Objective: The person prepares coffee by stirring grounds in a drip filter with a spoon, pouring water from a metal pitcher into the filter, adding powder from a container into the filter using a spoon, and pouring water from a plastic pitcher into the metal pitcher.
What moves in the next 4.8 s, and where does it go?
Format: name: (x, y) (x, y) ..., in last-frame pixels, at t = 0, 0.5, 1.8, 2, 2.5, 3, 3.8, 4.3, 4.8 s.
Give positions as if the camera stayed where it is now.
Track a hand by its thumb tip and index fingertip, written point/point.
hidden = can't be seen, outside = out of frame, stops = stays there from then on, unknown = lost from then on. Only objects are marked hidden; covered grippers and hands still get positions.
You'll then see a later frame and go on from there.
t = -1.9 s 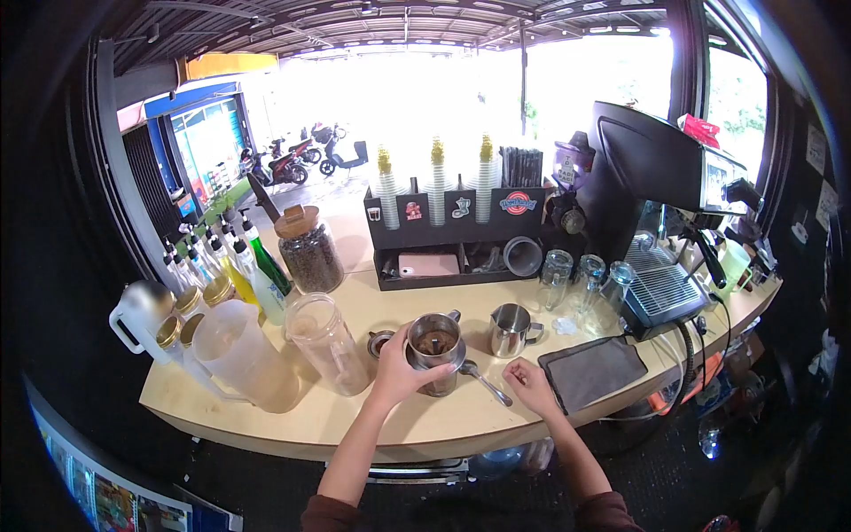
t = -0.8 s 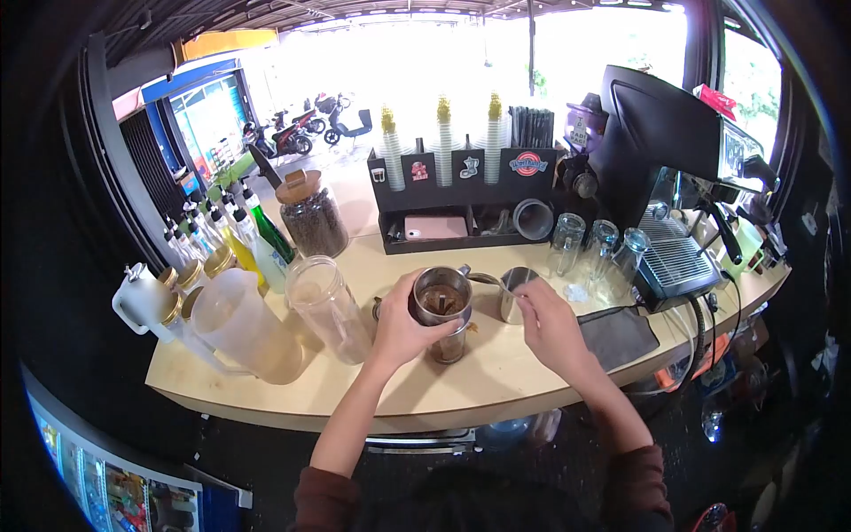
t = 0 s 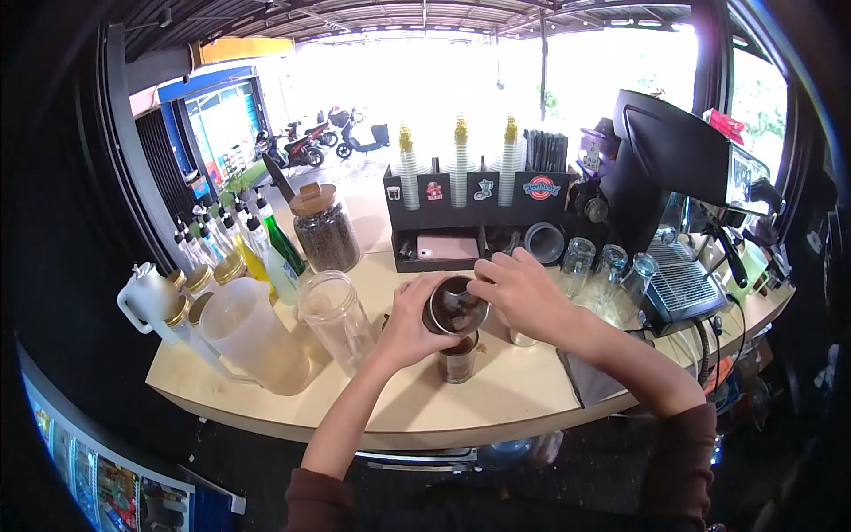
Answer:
steel drip coffee filter: (456, 306) (452, 303) (447, 295) (446, 299) (443, 302) (453, 323) stops
metal spoon: (467, 299) (464, 299) (452, 295) (456, 292) (452, 294) (472, 307) (464, 295) (425, 305) (412, 301)
small steel pitcher: (520, 334) (520, 334) (520, 334) (520, 334) (520, 334) (520, 334) (520, 334) (532, 320) (527, 276)
left hand: (462, 336)/(454, 278) (457, 334)/(454, 272) (462, 322)/(432, 267) (452, 330)/(440, 268) (443, 337)/(448, 269) (468, 351)/(449, 298) (462, 308)/(457, 301) (421, 307)/(421, 304) (400, 298)/(403, 296)
right hand: (495, 304)/(478, 295) (493, 306)/(482, 302) (482, 319)/(477, 307) (482, 316)/(480, 312) (482, 302)/(481, 299) (497, 303)/(491, 301) (499, 297)/(495, 284) (552, 315)/(553, 325) (551, 260)/(562, 263)

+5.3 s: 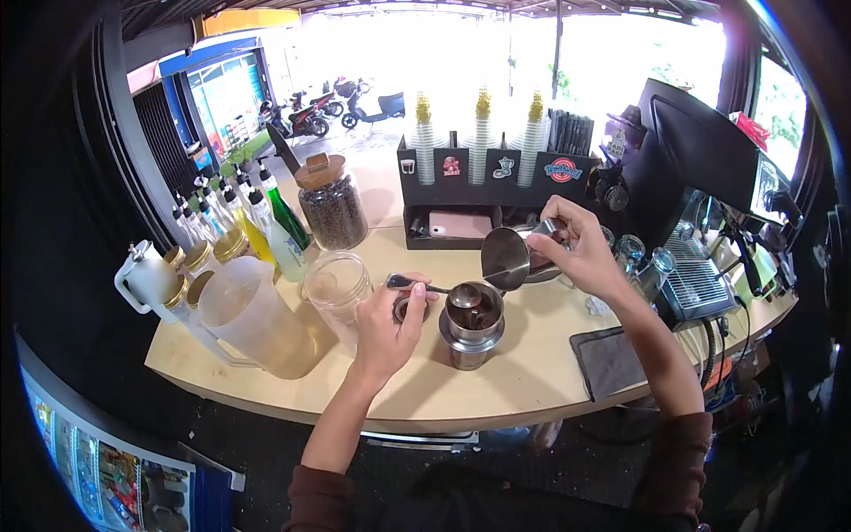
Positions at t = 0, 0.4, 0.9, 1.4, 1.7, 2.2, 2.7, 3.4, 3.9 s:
metal spoon: (435, 290) (429, 287) (432, 289) (430, 287) (415, 280) (399, 286) (405, 285) (412, 286) (421, 289)
small steel pitcher: (519, 257) (512, 259) (511, 261) (513, 260) (514, 257) (494, 255) (513, 251) (509, 254) (554, 268)
left hand: (421, 285)/(423, 279) (412, 283)/(418, 278) (414, 285)/(420, 282) (414, 284)/(418, 279) (398, 279)/(402, 274) (382, 285)/(387, 278) (388, 286)/(392, 277) (397, 285)/(399, 278) (403, 289)/(409, 283)
right hand: (529, 239)/(551, 235) (518, 243)/(541, 240) (516, 247)/(539, 238) (520, 245)/(544, 237) (522, 240)/(542, 238) (500, 242)/(521, 235) (520, 236)/(542, 228) (515, 238)/(538, 233) (571, 249)/(585, 251)

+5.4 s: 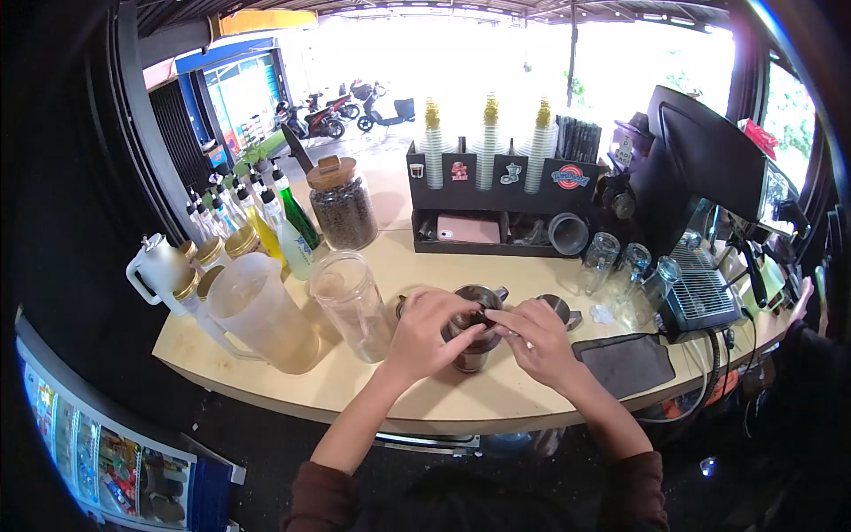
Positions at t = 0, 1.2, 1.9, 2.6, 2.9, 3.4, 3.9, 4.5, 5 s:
metal spoon: (497, 325) (489, 322) (485, 315) (489, 311) (489, 315) (494, 320) (503, 301) (494, 309) (499, 303)
left hand: (475, 334)/(471, 302) (485, 347)/(468, 294) (486, 337)/(461, 279) (484, 340)/(463, 273) (481, 335)/(470, 269) (467, 334)/(474, 271) (468, 345)/(482, 283) (470, 344)/(482, 284) (466, 338)/(480, 275)
right hand: (498, 335)/(488, 310) (507, 338)/(495, 326) (494, 336)/(490, 325) (497, 337)/(497, 324) (501, 331)/(501, 318) (509, 321)/(499, 320) (505, 296)/(507, 294) (499, 308)/(499, 306) (495, 309)/(501, 299)

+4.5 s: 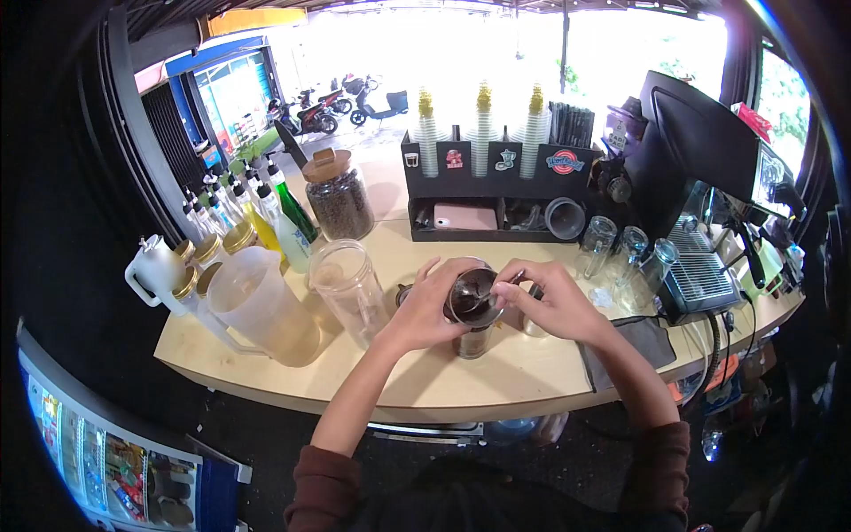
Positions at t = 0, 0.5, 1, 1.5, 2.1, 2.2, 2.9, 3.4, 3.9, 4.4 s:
steel drip coffee filter: (475, 295) (476, 290) (468, 285) (463, 276) (464, 274) (463, 273) (467, 275) (464, 268) (461, 259) (466, 277)
metal spoon: (493, 291) (495, 286) (480, 280) (488, 279) (492, 281) (491, 285) (490, 280) (565, 259) (524, 329) (514, 346)
left hand: (470, 328)/(481, 268) (466, 322)/(478, 258) (479, 323)/(466, 254) (484, 301)/(440, 250) (488, 301)/(446, 247) (487, 300)/(446, 247) (485, 301)/(454, 247) (474, 302)/(455, 235) (471, 285)/(447, 228) (476, 304)/(452, 247)
right hand: (499, 289)/(498, 288) (494, 291)/(500, 281) (499, 272)/(491, 270) (499, 275)/(494, 271) (501, 281)/(496, 272) (502, 283)/(496, 274) (498, 284)/(496, 274) (597, 248)/(588, 253) (541, 344)/(528, 333) (532, 370)/(518, 359)

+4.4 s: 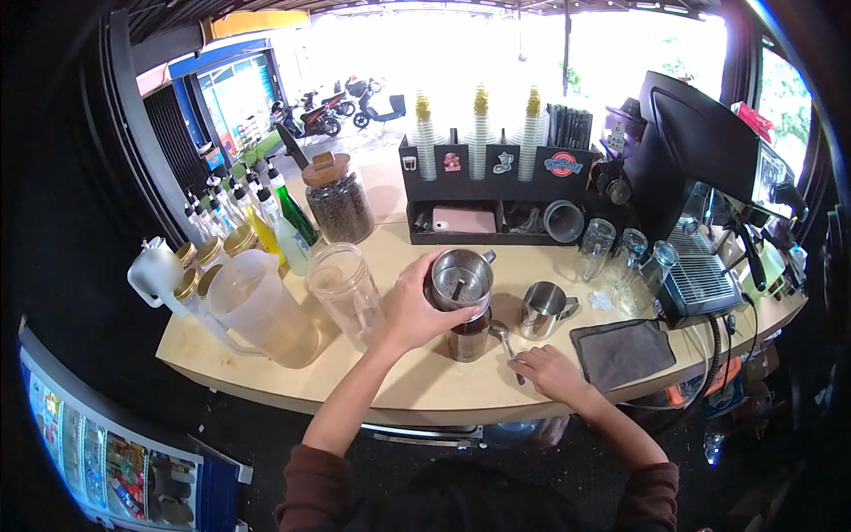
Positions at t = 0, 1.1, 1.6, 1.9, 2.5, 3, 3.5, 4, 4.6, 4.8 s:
steel drip coffee filter: (460, 281) (468, 285) (468, 287) (470, 290) (473, 293) (472, 294) (469, 289) (463, 283) (457, 273) (462, 281)
small steel pitcher: (543, 310) (550, 272) (527, 257) (518, 249) (504, 242) (489, 240) (500, 238) (525, 248) (556, 314) (550, 315)
left hand: (470, 308)/(446, 251) (472, 317)/(463, 255) (476, 319)/(466, 256) (478, 322)/(466, 260) (479, 323)/(462, 264) (487, 321)/(462, 264) (482, 317)/(457, 263) (468, 314)/(447, 255) (468, 304)/(444, 246) (478, 311)/(449, 249)
right hand: (529, 374)/(514, 363) (575, 259)/(584, 262) (539, 245)/(553, 245) (530, 240)/(547, 235) (511, 236)/(528, 222) (495, 234)/(513, 219) (505, 231)/(525, 219) (535, 230)/(559, 229) (571, 290)/(579, 297) (569, 295)/(576, 304)

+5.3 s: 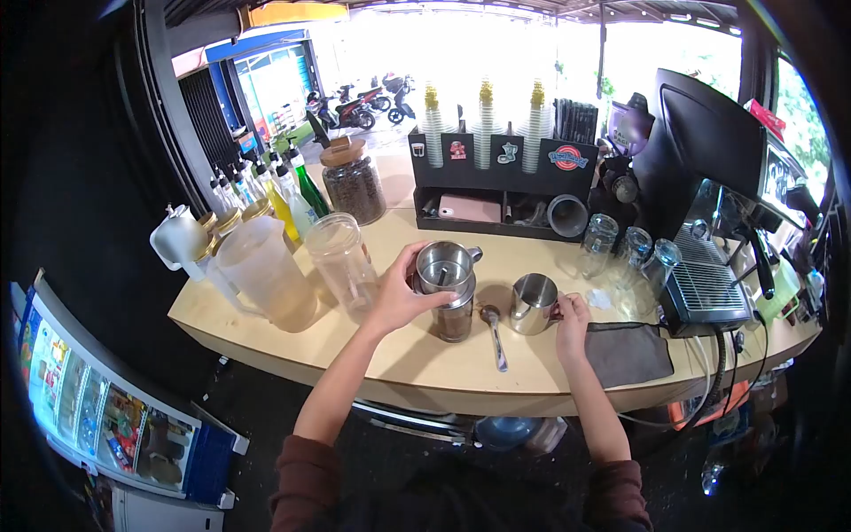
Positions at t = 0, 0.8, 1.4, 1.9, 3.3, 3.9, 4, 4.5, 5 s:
small steel pitcher: (533, 303) (505, 310) stops
clear plastic powder container: (343, 265) (346, 264) (363, 281) (371, 288) (366, 286) (365, 285) (366, 283) (367, 279) (360, 272)
white plastic spoon: hidden hidden hidden hidden hidden hidden hidden (335, 274) (353, 235)
left hand: (455, 298)/(433, 244) (372, 303)/(326, 266) (359, 318)/(332, 271) (359, 322)/(334, 273) (361, 320)/(333, 273) stops
right hand: (561, 292)/(563, 306) (588, 282)/(590, 280) (354, 287)/(351, 291) (374, 307)/(368, 304) (348, 288)/(357, 287) (344, 286)/(347, 282) (348, 284)/(351, 280) (343, 271)/(347, 262) (370, 232)/(377, 230)

